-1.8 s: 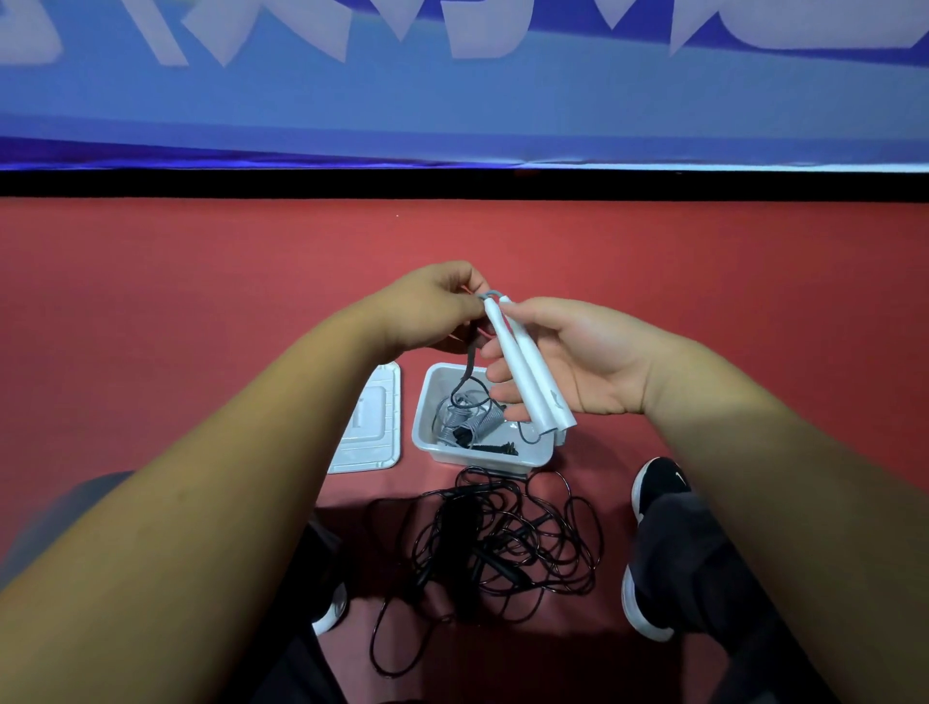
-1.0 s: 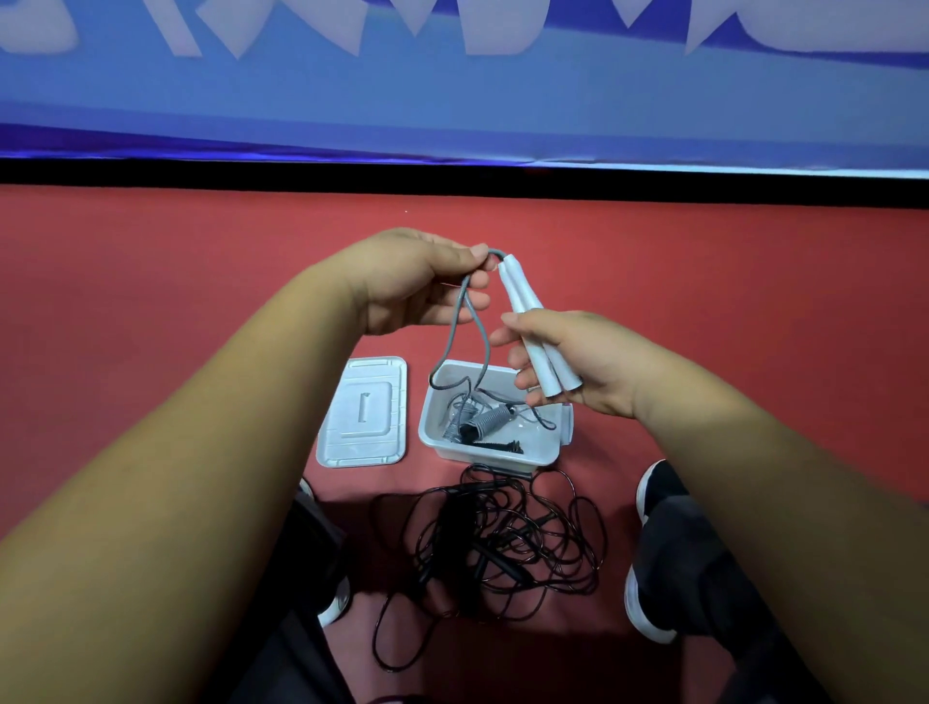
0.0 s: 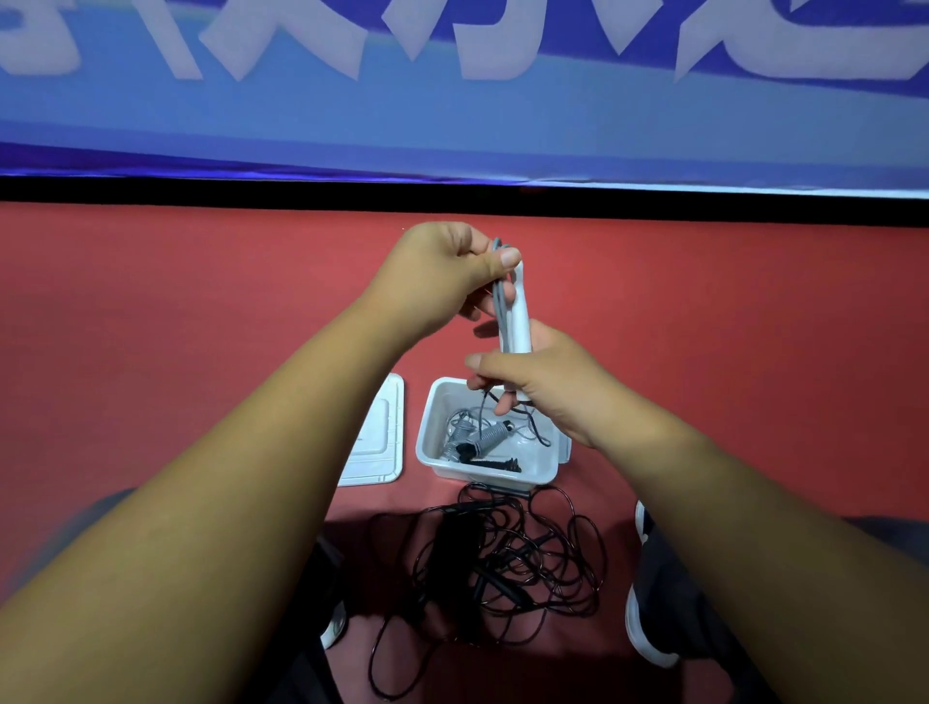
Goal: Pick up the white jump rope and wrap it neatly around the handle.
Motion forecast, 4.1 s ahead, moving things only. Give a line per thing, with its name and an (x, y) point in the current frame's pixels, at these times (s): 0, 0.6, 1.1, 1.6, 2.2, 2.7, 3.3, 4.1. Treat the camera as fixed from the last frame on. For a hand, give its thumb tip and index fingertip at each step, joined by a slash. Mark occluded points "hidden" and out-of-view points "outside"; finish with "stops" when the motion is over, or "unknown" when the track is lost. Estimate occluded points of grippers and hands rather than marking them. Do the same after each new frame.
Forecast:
jump rope with white handles and grey cord: (514, 327) (527, 320) (527, 327) (526, 319) (644, 252) (653, 252) (612, 248) (494, 399)
left hand: (509, 259)/(502, 278) (507, 240)/(511, 267) (509, 255)/(504, 269) (498, 235)/(496, 267) (543, 338)/(550, 375) (530, 302)/(545, 318) (476, 352)/(477, 361) (482, 342)/(495, 330)
right hand: (469, 362)/(478, 336) (483, 332)/(474, 339) (479, 351)/(468, 344) (483, 335)/(478, 336) (591, 257)/(575, 247) (599, 253)/(588, 244) (563, 270)/(544, 248) (504, 472)/(442, 441)

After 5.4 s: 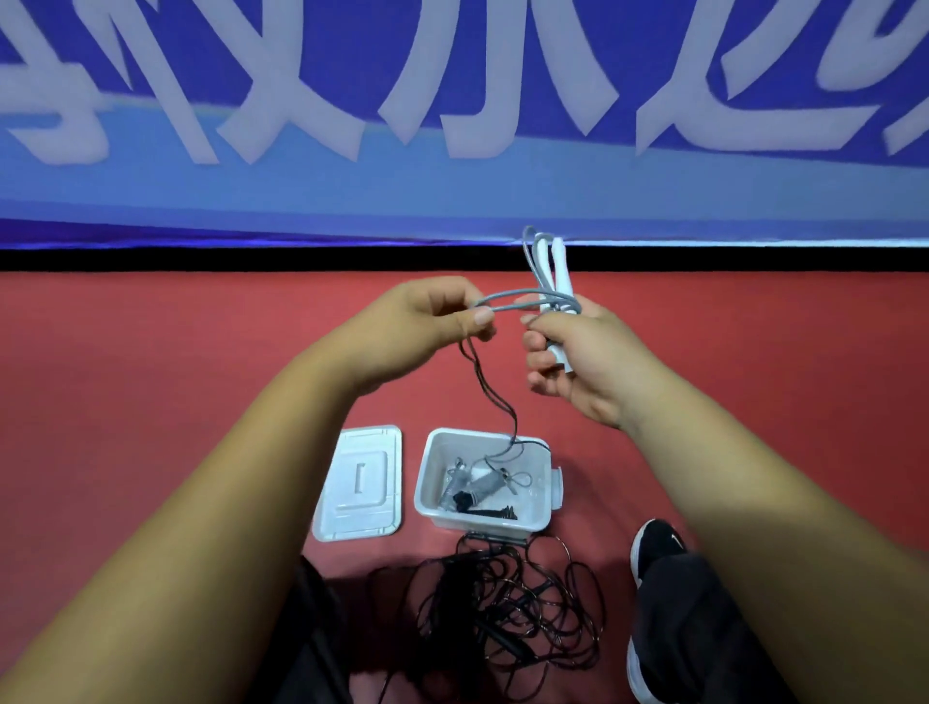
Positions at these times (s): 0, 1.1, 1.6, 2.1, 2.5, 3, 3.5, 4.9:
jump rope with white handles and grey cord: (555, 305) (555, 158) (524, 338) (539, 338) (519, 373) (459, 474) (468, 486) (529, 372)
left hand: (485, 318)/(485, 330) (454, 7)/(485, 138) (470, 343)/(460, 385) (463, 388)/(454, 413) (452, 402)/(457, 414) (469, 417)/(484, 411) (468, 421)/(488, 408) (437, 425)/(450, 435)
right hand: (525, 330)/(520, 309) (488, 246)/(514, 211) (500, 323)/(498, 343) (513, 342)/(531, 349) (503, 392)/(522, 400) (468, 530)/(475, 517) (454, 518)/(462, 522) (508, 377)/(502, 379)

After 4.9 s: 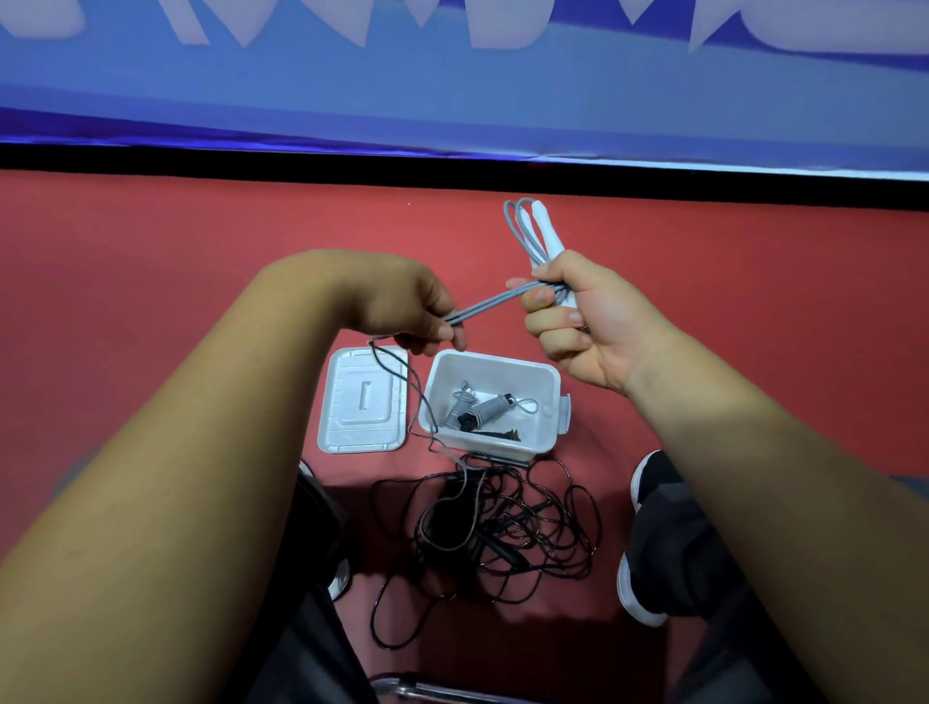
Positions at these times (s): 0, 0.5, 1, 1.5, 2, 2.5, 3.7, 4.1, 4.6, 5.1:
jump rope with white handles and grey cord: (555, 273) (519, 316) (484, 385) (533, 324) (559, 281) (562, 275) (557, 280) (555, 276) (513, 332) (490, 396)
left hand: (449, 327)/(462, 340) (464, 307)/(474, 311) (484, 316)/(502, 305) (464, 309)/(497, 295) (504, 310)/(493, 311) (486, 316)/(477, 309) (478, 336)/(464, 335) (475, 325)/(463, 323) (472, 315)/(491, 317) (493, 325)/(502, 312)
right hand: (531, 277)/(523, 281) (516, 348)/(465, 366) (494, 425)/(480, 416) (512, 343)/(510, 340) (568, 233)/(535, 285) (544, 271)/(544, 285) (545, 288)/(526, 289) (542, 281)/(546, 289) (498, 353)/(467, 341) (479, 418)/(498, 429)

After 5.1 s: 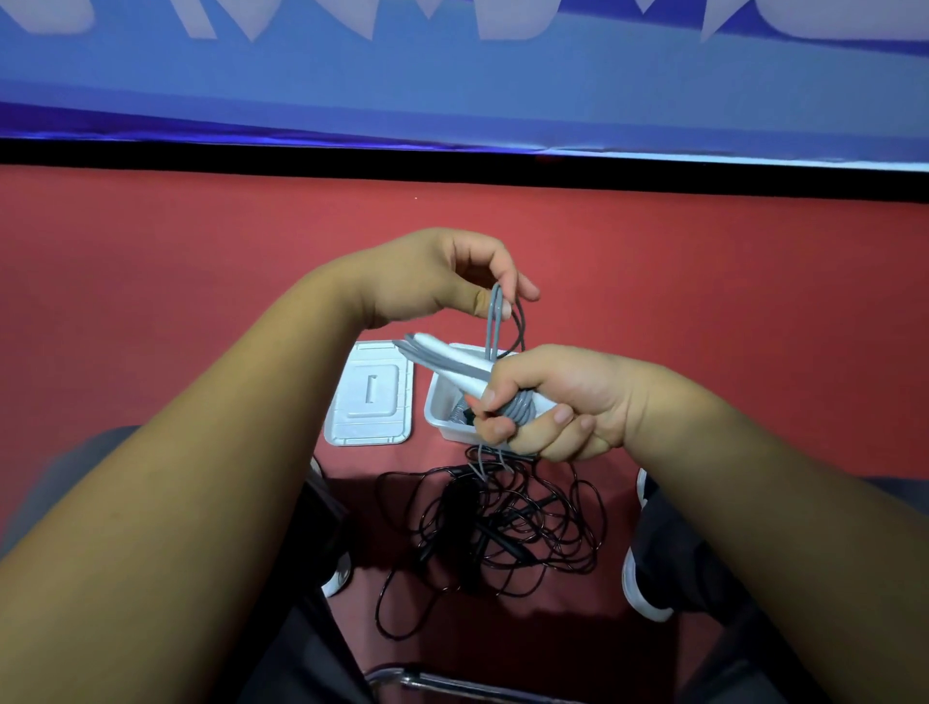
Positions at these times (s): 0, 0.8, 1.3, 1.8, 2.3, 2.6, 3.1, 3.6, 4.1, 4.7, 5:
jump rope with white handles and grey cord: (493, 388) (542, 288) (578, 273) (573, 271) (525, 317) (503, 384) (517, 367) (540, 324) (554, 300) (558, 286) (541, 299)
left hand: (497, 317)/(506, 304) (481, 317)/(482, 320) (493, 289)/(508, 288) (481, 314)/(489, 319) (488, 335)/(495, 340) (501, 333)/(516, 334) (493, 298)/(506, 286) (480, 302)/(495, 285) (483, 310)/(483, 317) (480, 333)/(477, 320) (494, 329)/(492, 332)
right hand: (482, 410)/(501, 421) (520, 258)/(514, 291) (572, 238)/(553, 275) (554, 255)/(557, 270) (516, 310)/(509, 346) (493, 397)/(445, 403) (489, 360)/(491, 376) (516, 332)/(526, 335) (533, 304)/(539, 309) (542, 258)/(534, 294) (524, 280)/(512, 324)

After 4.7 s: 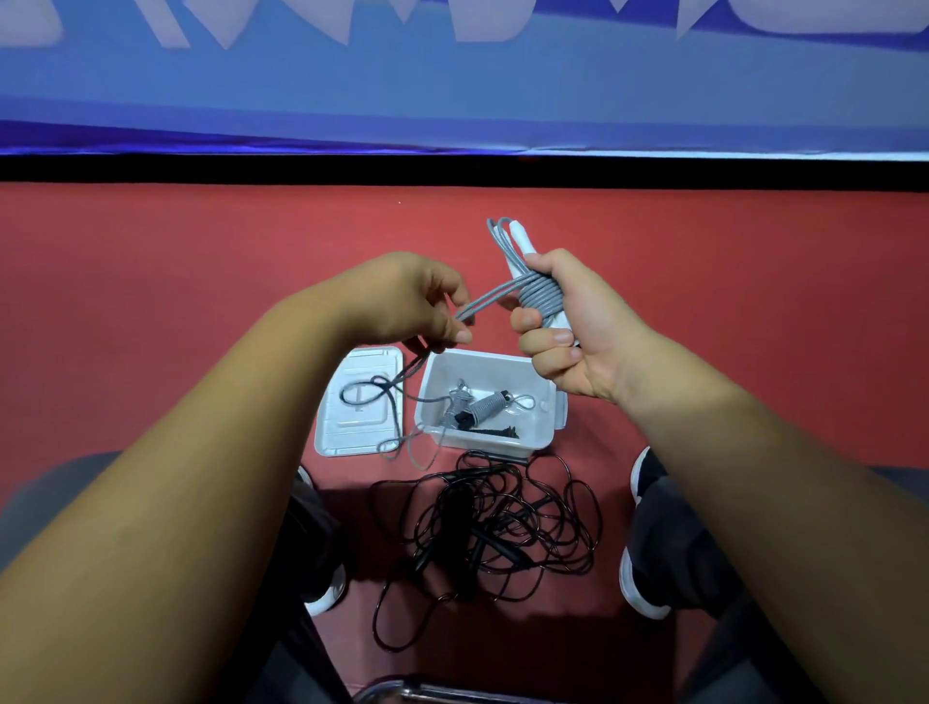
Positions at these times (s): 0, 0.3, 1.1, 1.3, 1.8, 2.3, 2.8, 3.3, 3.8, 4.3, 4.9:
jump rope with white handles and grey cord: (540, 289) (524, 303) (497, 371) (504, 359) (525, 310) (559, 297) (564, 288) (572, 291) (593, 284) (559, 290) (571, 278)
left hand: (464, 340)/(460, 326) (478, 334)/(477, 337) (488, 303)/(492, 284) (471, 285)/(477, 268) (464, 324)/(454, 309) (486, 287)/(485, 295) (493, 328)/(432, 304) (477, 273)/(474, 293) (402, 274)/(406, 295) (459, 341)/(477, 313) (526, 348)/(545, 344)
right hand: (523, 262)/(517, 298) (505, 285)/(495, 329) (481, 371)/(475, 396) (481, 352)/(481, 372) (533, 252)/(507, 314) (554, 268)/(542, 301) (559, 250)/(545, 290) (569, 250)/(560, 292) (591, 248)/(578, 282) (550, 261)/(539, 291) (563, 244)/(544, 278)

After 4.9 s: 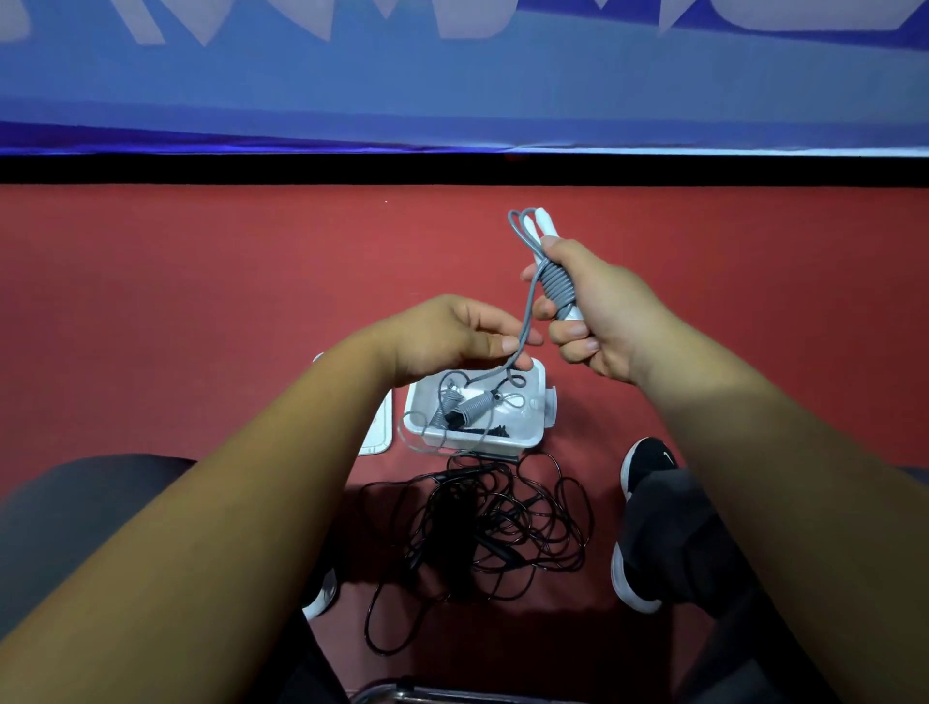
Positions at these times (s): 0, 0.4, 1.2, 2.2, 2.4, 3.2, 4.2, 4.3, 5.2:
jump rope with white handles and grey cord: (556, 276) (564, 272) (502, 351) (521, 314) (530, 307) (560, 286) (497, 375) (496, 378) (533, 309)
left hand: (512, 347)/(531, 343) (499, 331)/(499, 311) (451, 325)/(465, 334) (452, 341)/(448, 332) (472, 338)/(458, 340) (468, 236)/(486, 266) (471, 323)/(487, 319) (471, 313)/(483, 309) (483, 319)/(468, 318)
right hand: (547, 242)/(528, 277) (555, 239)/(550, 271) (483, 334)/(426, 376) (513, 261)/(495, 314) (521, 259)/(505, 309) (555, 230)/(531, 283) (467, 347)/(442, 382) (465, 346)/(437, 383) (532, 253)/(507, 302)

